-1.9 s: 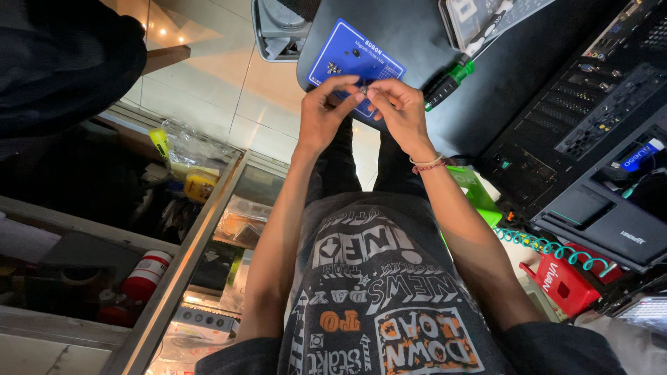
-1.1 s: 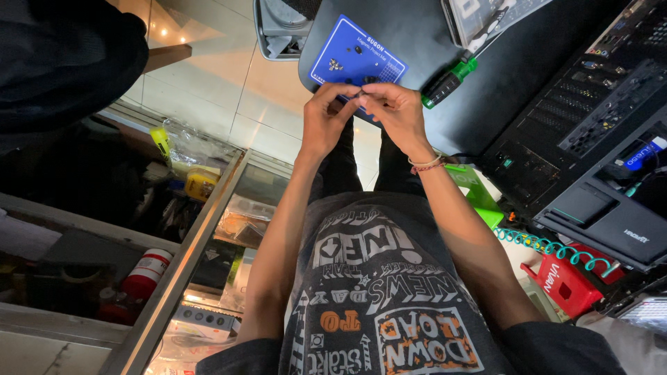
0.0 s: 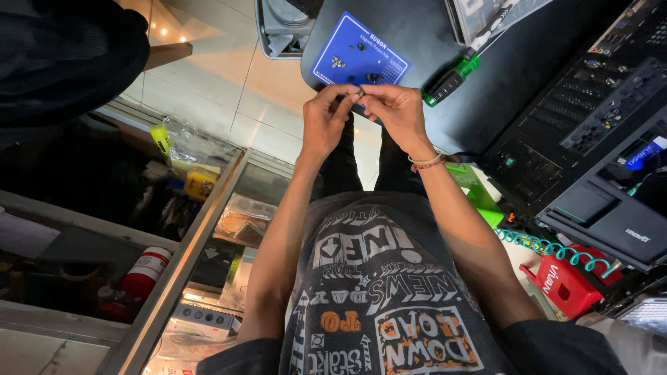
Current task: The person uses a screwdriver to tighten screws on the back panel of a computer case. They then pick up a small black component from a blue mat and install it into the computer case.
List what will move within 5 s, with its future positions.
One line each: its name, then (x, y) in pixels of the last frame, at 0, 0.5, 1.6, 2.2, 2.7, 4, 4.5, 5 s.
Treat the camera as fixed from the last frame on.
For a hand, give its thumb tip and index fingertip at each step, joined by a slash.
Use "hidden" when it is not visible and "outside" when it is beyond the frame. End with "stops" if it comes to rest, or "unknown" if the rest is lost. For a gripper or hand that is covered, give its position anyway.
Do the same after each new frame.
left hand: (359, 95)/(359, 91) (356, 95)/(359, 89) (360, 98)/(360, 89) (369, 102)/(367, 97) (368, 111)/(362, 98) (374, 101)/(369, 96) (374, 98)/(372, 87) (367, 92)/(369, 89)
right hand: (367, 101)/(361, 89) (363, 98)/(362, 89) (368, 99)/(365, 91) (371, 100)/(367, 97) (366, 99)/(363, 102) (370, 95)/(365, 96) (375, 95)/(370, 90) (372, 94)/(370, 90)

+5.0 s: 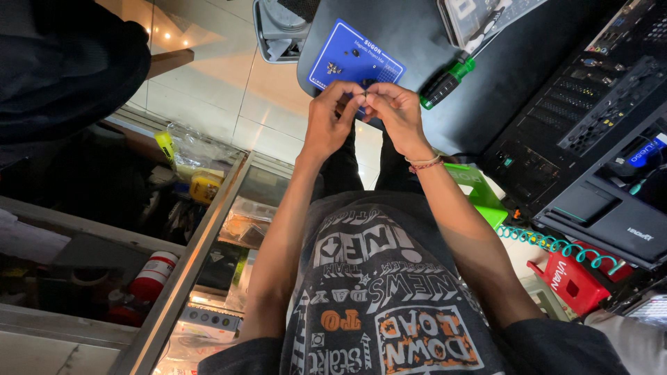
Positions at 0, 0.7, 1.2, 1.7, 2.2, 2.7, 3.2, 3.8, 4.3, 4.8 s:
small black component: (365, 95) (360, 95) (350, 91) stops
left hand: (363, 97)/(364, 94) (359, 101)/(355, 91) (350, 98)/(350, 96) (347, 99)/(349, 93) (343, 97)/(350, 86) (341, 100)/(347, 88) (343, 98)/(349, 88) (359, 95)/(366, 87) (339, 93)/(343, 81) (345, 92)/(348, 88)
right hand: (368, 97)/(366, 94) (365, 100)/(363, 94) (381, 102)/(383, 86) (378, 92)/(382, 79) (374, 99)/(379, 84) (372, 98)/(373, 93) (379, 97)/(378, 90) (372, 96)/(375, 80) (374, 94)/(372, 83) (379, 86)/(376, 77)

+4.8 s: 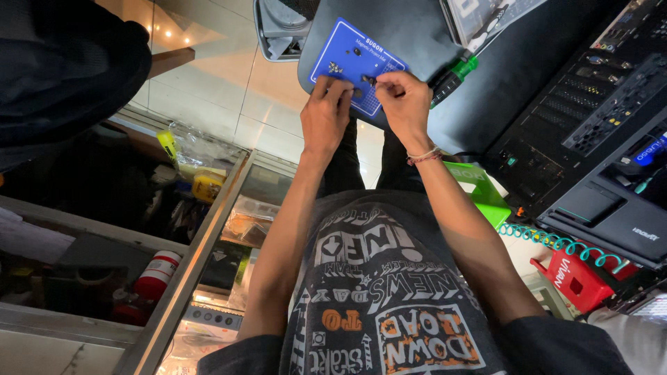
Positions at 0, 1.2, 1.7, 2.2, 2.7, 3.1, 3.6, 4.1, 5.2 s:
small black screw: hidden hidden (367, 81) (370, 82) (362, 79) (364, 61) hidden hidden (371, 80)
left hand: (347, 91)/(350, 88) (360, 71)/(358, 58) (358, 82)/(350, 79) (364, 87)/(366, 80) (357, 86)/(357, 79) (359, 68)/(356, 57) (347, 64)/(344, 44) (350, 63)/(351, 59) (367, 83)/(372, 80)
right hand: (381, 85)/(379, 77) (389, 86)/(383, 73) (371, 91)/(371, 76) (373, 89)/(377, 81) (373, 85)/(376, 77) (370, 65)/(369, 58) (380, 70)/(378, 54) (379, 71)/(379, 69) (378, 80)/(375, 77)

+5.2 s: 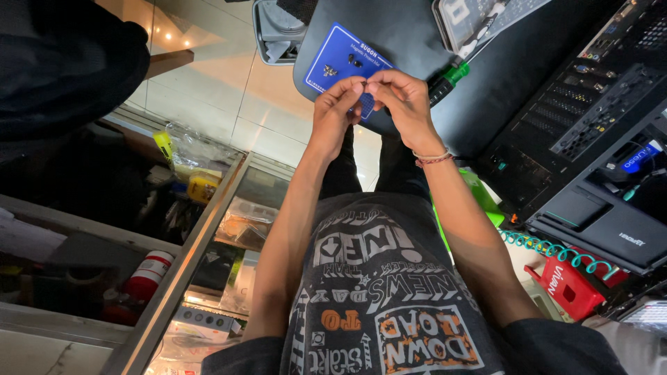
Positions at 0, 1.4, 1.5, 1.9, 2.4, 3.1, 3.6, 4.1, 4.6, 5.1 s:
left hand: (360, 87)/(366, 84) (359, 86)/(364, 82) (359, 86)/(364, 83) (360, 89)/(365, 90) (360, 89)/(365, 91) (359, 91)/(366, 93) (365, 90)/(373, 95) stops
right hand: (371, 85)/(368, 82) (375, 87)/(372, 83) (377, 86)/(374, 83) (385, 91)/(381, 90) (385, 88)/(382, 87) (383, 83)/(382, 85) (373, 98)/(369, 89) stops

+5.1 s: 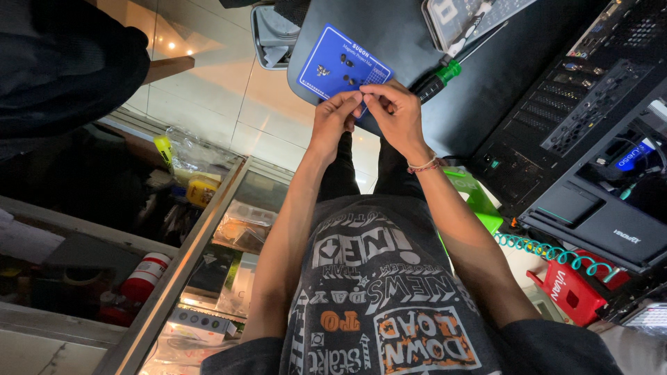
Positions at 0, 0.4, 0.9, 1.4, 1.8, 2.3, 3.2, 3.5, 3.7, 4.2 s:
left hand: (359, 96)/(366, 96) (360, 94)/(365, 93) (360, 92)/(365, 96) (360, 93)/(366, 99) (361, 94)/(367, 97) (360, 95)/(365, 98) (364, 93)/(372, 93) (363, 95)/(371, 95) (362, 95)/(369, 94) (346, 96)/(351, 96)

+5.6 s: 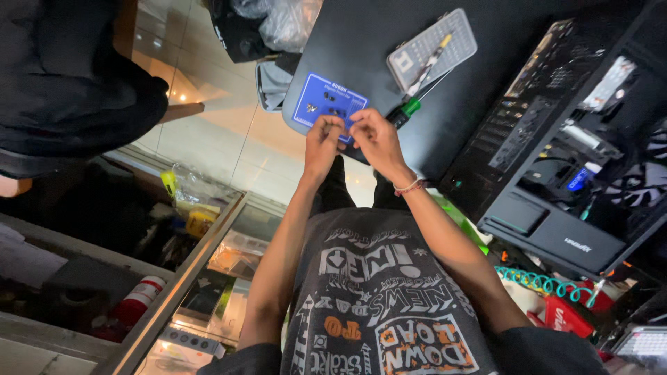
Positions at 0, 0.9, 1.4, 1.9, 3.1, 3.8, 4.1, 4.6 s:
small black screw: (351, 121) (352, 134) (377, 138) (380, 139) hidden hidden hidden hidden
flat black cable: hidden hidden (345, 109) (345, 109) (339, 110) (353, 138) (354, 148) (355, 137)
left hand: (339, 127)/(342, 126) (337, 128)/(340, 128) (335, 131)/(336, 127) (333, 150)/(335, 132) (345, 134)/(345, 132) (356, 157)/(355, 147) (353, 163)/(355, 158) (357, 174)/(353, 159)
right hand: (355, 130)/(353, 120) (357, 139)/(355, 129) (387, 130)/(381, 134) (381, 147)/(380, 135) (375, 146)/(368, 135) (374, 141)/(364, 137) (368, 161)/(365, 159) (379, 163)/(378, 158)

